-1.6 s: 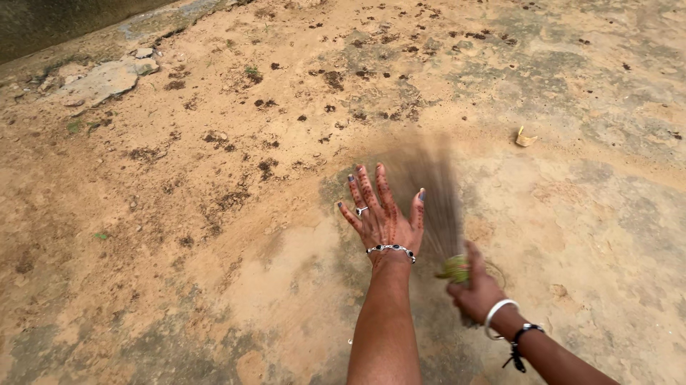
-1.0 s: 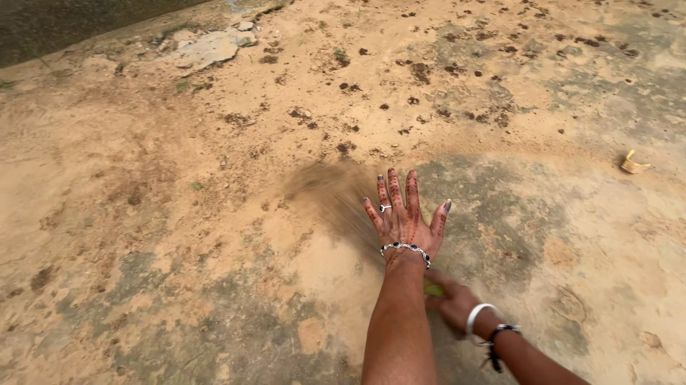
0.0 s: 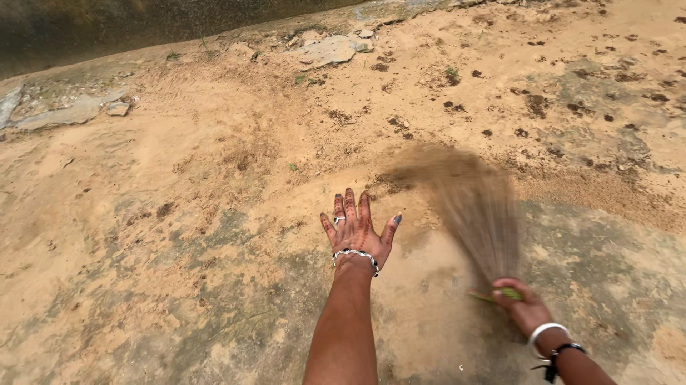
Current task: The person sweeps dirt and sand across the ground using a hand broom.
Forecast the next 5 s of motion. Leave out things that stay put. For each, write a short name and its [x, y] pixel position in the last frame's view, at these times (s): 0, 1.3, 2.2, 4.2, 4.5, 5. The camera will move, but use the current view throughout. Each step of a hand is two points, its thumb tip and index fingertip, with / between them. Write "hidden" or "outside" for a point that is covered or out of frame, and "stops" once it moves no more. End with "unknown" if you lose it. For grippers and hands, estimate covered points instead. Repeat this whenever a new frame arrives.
stick hand broom: [488, 235] [443, 212] [649, 340] [635, 254] [594, 201] [499, 174]
left hand: [400, 222]/[364, 194] [406, 221]/[372, 194] [503, 246]/[468, 204] [570, 184]/[528, 171] [554, 176]/[516, 164] [504, 169]/[473, 164]
right hand: [491, 290]/[489, 284] [456, 264]/[456, 261] outside [598, 283]/[599, 282] [566, 245]/[566, 245] [481, 227]/[485, 217]

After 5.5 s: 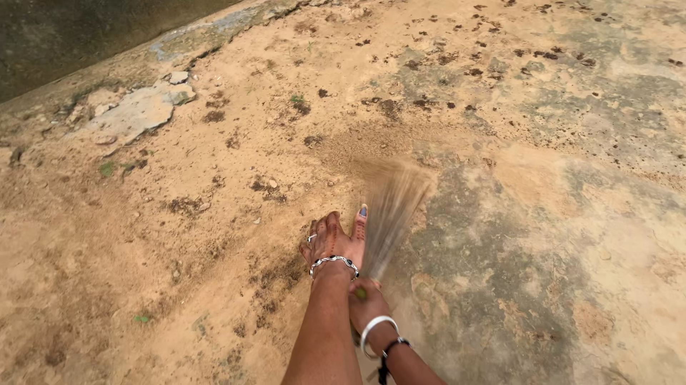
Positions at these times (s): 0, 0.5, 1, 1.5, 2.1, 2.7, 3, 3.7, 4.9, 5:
stick hand broom: [386, 230] [414, 263] [402, 265] [378, 263] [269, 225] [219, 257] [253, 316] [203, 287] [290, 222] [338, 229]
left hand: [362, 214]/[331, 210] [323, 211]/[292, 211] [315, 221]/[285, 220] [310, 215]/[281, 214] [304, 223]/[275, 217] [299, 225]/[270, 219] [273, 235]/[241, 229] [218, 236]/[176, 230] [203, 240]/[168, 243] [205, 241]/[171, 244]
right hand: [352, 290]/[354, 284] [345, 305]/[349, 302] [333, 311]/[339, 306] [317, 323]/[326, 312] [310, 302]/[312, 305] [295, 330]/[290, 318] [347, 320]/[344, 313] [292, 307]/[285, 305] [311, 276]/[310, 273] [318, 285]/[322, 281]

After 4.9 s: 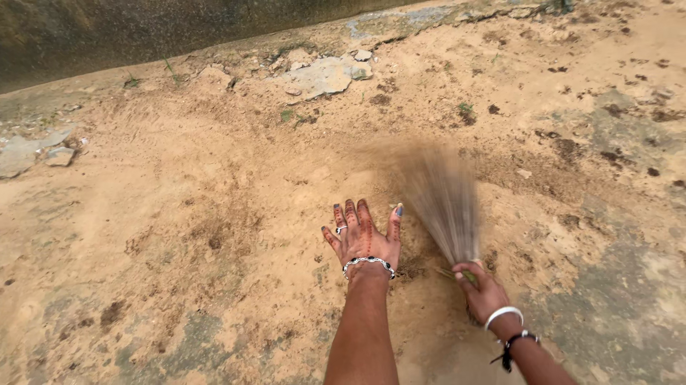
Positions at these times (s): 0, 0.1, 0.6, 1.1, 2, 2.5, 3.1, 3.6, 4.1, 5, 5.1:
stick hand broom: [450, 219] [501, 245] [386, 194] [458, 234] [544, 257] [554, 197] [474, 201] outside [486, 183] [541, 174] [624, 200]
left hand: [398, 209]/[357, 200] [399, 211]/[359, 202] [409, 212]/[368, 202] [419, 217]/[381, 203] [435, 223]/[393, 208] [452, 227]/[410, 208] [447, 221]/[409, 202] [431, 214]/[391, 198] [422, 203]/[383, 191] [456, 189]/[417, 175] [460, 184]/[419, 170]
right hand: [456, 280]/[453, 276] [460, 291]/[463, 289] [400, 290]/[399, 280] [436, 283]/[440, 279] [474, 289]/[480, 284] [548, 262]/[545, 254] [475, 264]/[475, 261] [583, 269]/[584, 266] [482, 237]/[481, 233] [520, 225]/[519, 218] [556, 227]/[559, 219]

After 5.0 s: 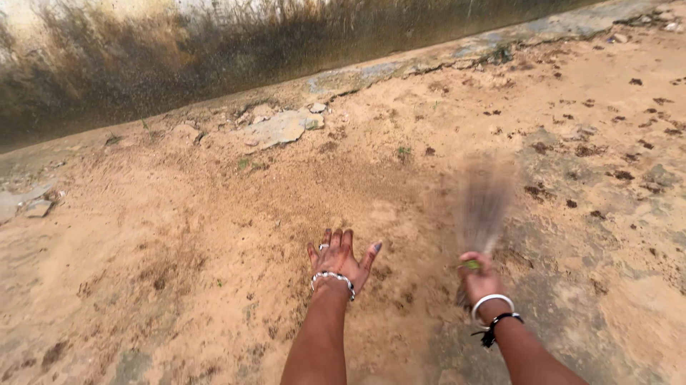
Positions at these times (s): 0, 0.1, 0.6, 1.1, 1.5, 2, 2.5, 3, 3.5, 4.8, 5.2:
stick hand broom: [480, 219] [561, 245] [465, 248] outside [605, 272] [671, 297] outside [609, 253] [476, 241] [416, 229] [430, 242]
left hand: [377, 244]/[347, 228] [379, 239]/[347, 223] [431, 253]/[394, 227] [491, 262]/[453, 234] [613, 297]/[564, 261] [678, 311]/[625, 272] [639, 304]/[591, 263] [545, 265]/[507, 235] [442, 231]/[408, 216] [393, 229]/[370, 218] [395, 223]/[373, 214]
right hand: [464, 272]/[462, 265] [501, 273]/[502, 265] [454, 303]/[455, 295] [588, 337]/[595, 337] [583, 350]/[585, 339] [627, 357]/[629, 346] [677, 355]/[682, 352] [573, 314]/[573, 306] [470, 303]/[472, 296] [395, 296]/[405, 279] [392, 282]/[433, 261]

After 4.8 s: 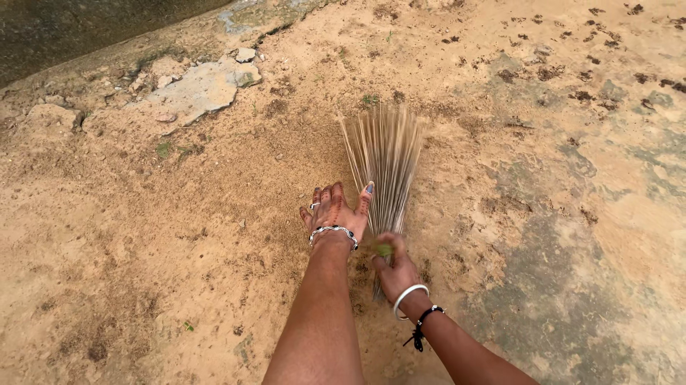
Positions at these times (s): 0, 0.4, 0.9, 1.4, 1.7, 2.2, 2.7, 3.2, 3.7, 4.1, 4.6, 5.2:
stick hand broom: [386, 184] [404, 195] [419, 89] [353, 199] [351, 206] [300, 248] [295, 195] [341, 149] [252, 246] [209, 252] [278, 194] [198, 246]
left hand: [367, 189]/[335, 181] [368, 183]/[338, 177] [273, 174]/[291, 193] [128, 248]/[151, 285] [110, 267]/[134, 301] [143, 217]/[140, 258] [165, 201]/[145, 239] [162, 195]/[147, 235] [114, 227]/[90, 273] [104, 237]/[85, 284] [122, 230]/[97, 273] [87, 251]/[66, 293]
right hand: [377, 257]/[383, 237] [372, 244]/[408, 213] [336, 153]/[336, 151] [407, 238]/[408, 212] [414, 227]/[413, 208] [371, 247]/[359, 228] [348, 255]/[341, 216] [354, 214]/[367, 186] [305, 284]/[291, 244] [259, 315]/[255, 262] [299, 246]/[301, 226] [251, 281]/[245, 277]

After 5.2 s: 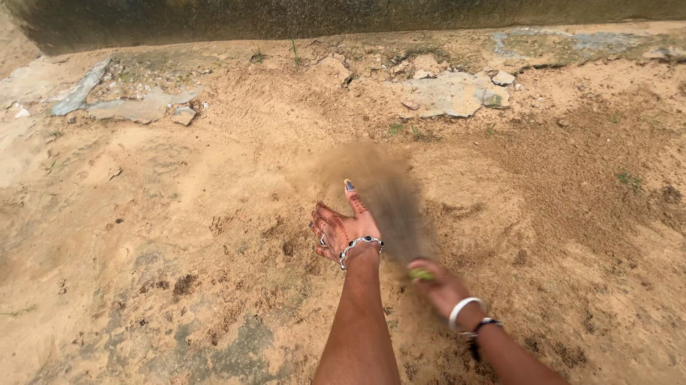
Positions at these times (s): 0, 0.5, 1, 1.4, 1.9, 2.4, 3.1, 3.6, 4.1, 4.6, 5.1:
stick hand broom: [394, 219] [290, 257] [435, 208] [347, 178] [303, 198] [375, 194] [476, 202] [573, 173] [553, 229] [522, 288] [624, 231]
left hand: [341, 185]/[309, 204] [353, 185]/[321, 200] [352, 191]/[318, 201] [371, 191]/[329, 199] [360, 193]/[323, 198] [356, 196]/[320, 202] [395, 199]/[352, 198] [405, 199]/[362, 191] [439, 202]/[393, 181] [470, 204]/[423, 182] [480, 202]/[434, 177]
right hand: [421, 276]/[416, 269] [354, 309]/[349, 306] [419, 268]/[419, 263] [378, 245]/[375, 241] [365, 259]/[361, 259] [369, 261]/[369, 252] [482, 259]/[477, 251] [584, 223]/[580, 222] [592, 277]/[579, 275] [610, 351]/[595, 342] [646, 303]/[639, 298]

